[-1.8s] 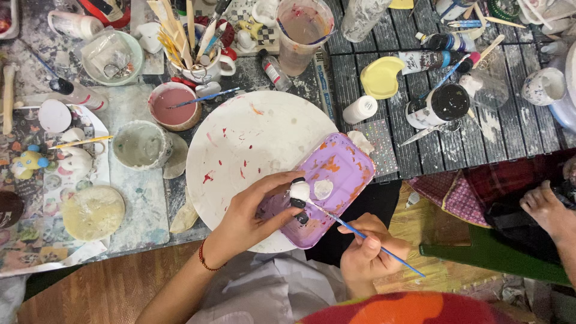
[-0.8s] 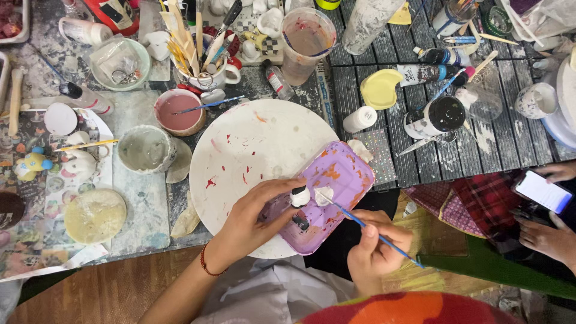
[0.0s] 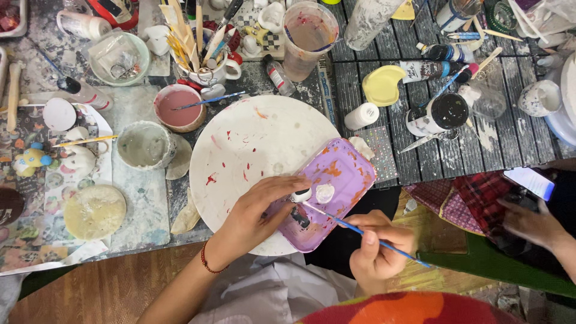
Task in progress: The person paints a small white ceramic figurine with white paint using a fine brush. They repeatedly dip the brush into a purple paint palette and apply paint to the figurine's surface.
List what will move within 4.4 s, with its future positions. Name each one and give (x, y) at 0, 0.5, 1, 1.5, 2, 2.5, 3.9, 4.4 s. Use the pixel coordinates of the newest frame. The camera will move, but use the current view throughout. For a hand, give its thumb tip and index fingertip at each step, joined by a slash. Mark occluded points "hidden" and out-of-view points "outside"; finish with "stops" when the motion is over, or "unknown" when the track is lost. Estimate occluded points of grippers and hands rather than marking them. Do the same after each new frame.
fine blue-handled paintbrush: (368, 235) (370, 227) (359, 230) (376, 229) (369, 226) (361, 221) (369, 221) (371, 222)
left hand: (294, 208)/(301, 185) (292, 209)/(306, 186) (293, 209)/(304, 184) (293, 207)/(303, 183) (293, 205)/(299, 180) (292, 204)/(298, 180) (295, 207)/(291, 173) (296, 208)/(293, 173)
right hand: (367, 232)/(377, 231) (370, 221)/(380, 221) (360, 226)/(372, 226) (376, 226)/(387, 222) (369, 223)/(380, 218) (356, 215)/(367, 214) (373, 219)/(379, 215) (373, 218)/(379, 215)

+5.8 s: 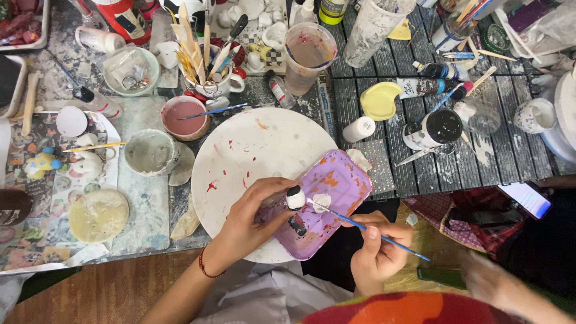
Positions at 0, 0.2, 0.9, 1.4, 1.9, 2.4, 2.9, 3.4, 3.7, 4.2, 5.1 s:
fine blue-handled paintbrush: (369, 230) (368, 227) (372, 227) (372, 223) (371, 222) (372, 220) (367, 218) (371, 221) (372, 221) (369, 218) (377, 223)
right hand: (370, 227)/(376, 226) (373, 224)/(377, 224) (379, 226)/(382, 224) (382, 222)/(384, 219) (382, 220)/(382, 218) (384, 218)/(384, 216) (373, 215)/(374, 214) (380, 219)/(382, 217) (381, 218)/(384, 217) (377, 215)/(376, 215) (387, 220)/(390, 219)

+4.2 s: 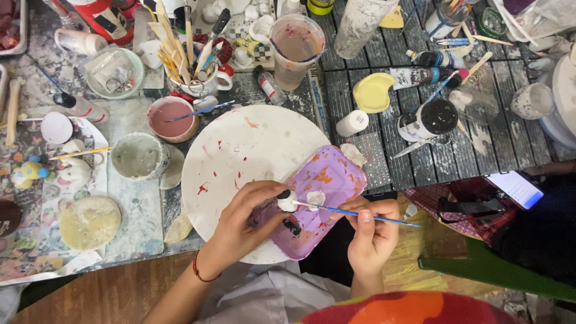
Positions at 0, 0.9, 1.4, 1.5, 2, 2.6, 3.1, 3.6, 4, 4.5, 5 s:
fine blue-handled paintbrush: (358, 214) (367, 218) (364, 220) (360, 221) (356, 215) (356, 217) (348, 247) (347, 256) (358, 247) (363, 233) (371, 227)
right hand: (365, 211)/(365, 210) (377, 214)/(379, 213) (373, 218)/(375, 216) (371, 218)/(372, 216) (365, 213)/(366, 212) (365, 215)/(364, 215) (347, 244)/(355, 241) (347, 254)/(353, 250) (365, 248)/(369, 242) (357, 226)/(365, 227) (379, 226)/(382, 228)

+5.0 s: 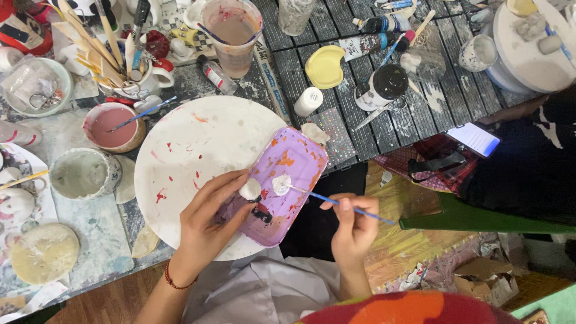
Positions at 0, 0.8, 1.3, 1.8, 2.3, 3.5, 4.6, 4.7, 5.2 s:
small white and black ceramic figurine: (250, 189) (252, 193) (252, 195) (253, 196) (254, 196) (252, 197) (253, 234) (251, 235) (302, 170)
fine blue-handled paintbrush: (338, 203) (318, 202) (320, 201) (328, 205) (322, 207) (319, 192) (282, 138) (293, 137) (385, 161)
left hand: (253, 207)/(245, 175) (255, 210)/(249, 183) (253, 212)/(239, 178) (255, 212)/(241, 176) (256, 215)/(243, 177) (254, 215)/(243, 179) (247, 258)/(251, 173) (245, 260)/(255, 175) (295, 192)/(300, 132)
right hand: (345, 201)/(348, 203) (326, 201)/(329, 202) (323, 199)/(327, 200) (334, 202)/(337, 200) (326, 203)/(329, 202) (332, 182)/(331, 188) (254, 172)/(287, 166) (263, 160)/(297, 163) (410, 188)/(375, 184)

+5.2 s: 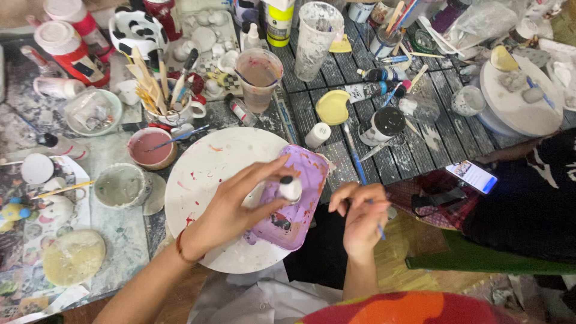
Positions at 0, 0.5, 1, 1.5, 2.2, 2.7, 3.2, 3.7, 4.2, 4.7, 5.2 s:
small white and black ceramic figurine: (290, 188) (295, 158) (292, 157) (289, 155) (287, 154) (288, 154) (287, 154) (285, 155) (272, 151) (270, 165) (271, 170)
fine blue-handled paintbrush: (364, 180) (362, 171) (347, 190) (336, 196) (339, 195) (340, 196) (340, 194) (343, 186) (366, 170) (340, 163) (353, 198)
left hand: (284, 209)/(287, 155) (290, 178)/(291, 133) (285, 173)/(291, 137) (283, 168)/(290, 137) (281, 168)/(285, 132) (281, 169)/(286, 133) (281, 168)/(287, 133) (279, 170)/(284, 137) (271, 170)/(266, 130) (267, 187)/(265, 132) (267, 192)/(267, 137)
right hand: (386, 203)/(357, 201) (359, 169)/(356, 165) (340, 186)/(341, 182) (332, 191)/(333, 185) (337, 192)/(336, 186) (338, 190)/(338, 186) (339, 190)/(341, 184) (342, 185)/(345, 180) (366, 168)/(366, 166) (352, 158)/(347, 158) (362, 197)/(361, 190)

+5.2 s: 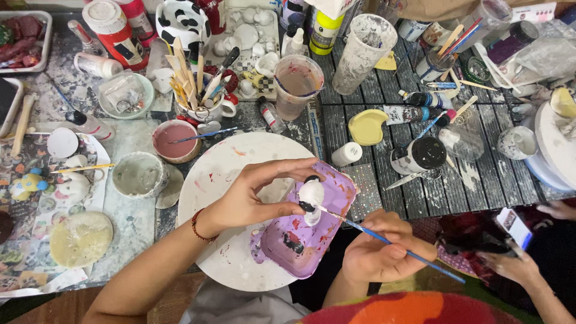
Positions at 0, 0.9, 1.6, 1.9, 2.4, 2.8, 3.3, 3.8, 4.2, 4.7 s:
fine blue-handled paintbrush: (392, 244) (398, 238) (389, 219) (387, 222) (390, 214) (390, 222) (398, 219) (400, 218) (388, 242) (383, 246)
left hand: (301, 216)/(314, 160) (300, 212)/(313, 162) (300, 215)/(316, 175) (301, 215)/(317, 172) (300, 217)/(317, 175) (300, 215)/(316, 172) (299, 216)/(316, 173) (299, 217)/(316, 178) (299, 216)/(315, 174) (299, 214)/(315, 172)
right hand: (404, 248)/(402, 238) (405, 237)/(404, 232) (395, 220)/(392, 217) (394, 221)/(392, 216) (397, 214)/(394, 211) (397, 222)/(395, 219) (408, 217)/(403, 215) (413, 217)/(405, 216) (389, 246)/(398, 235) (386, 252)/(394, 240)

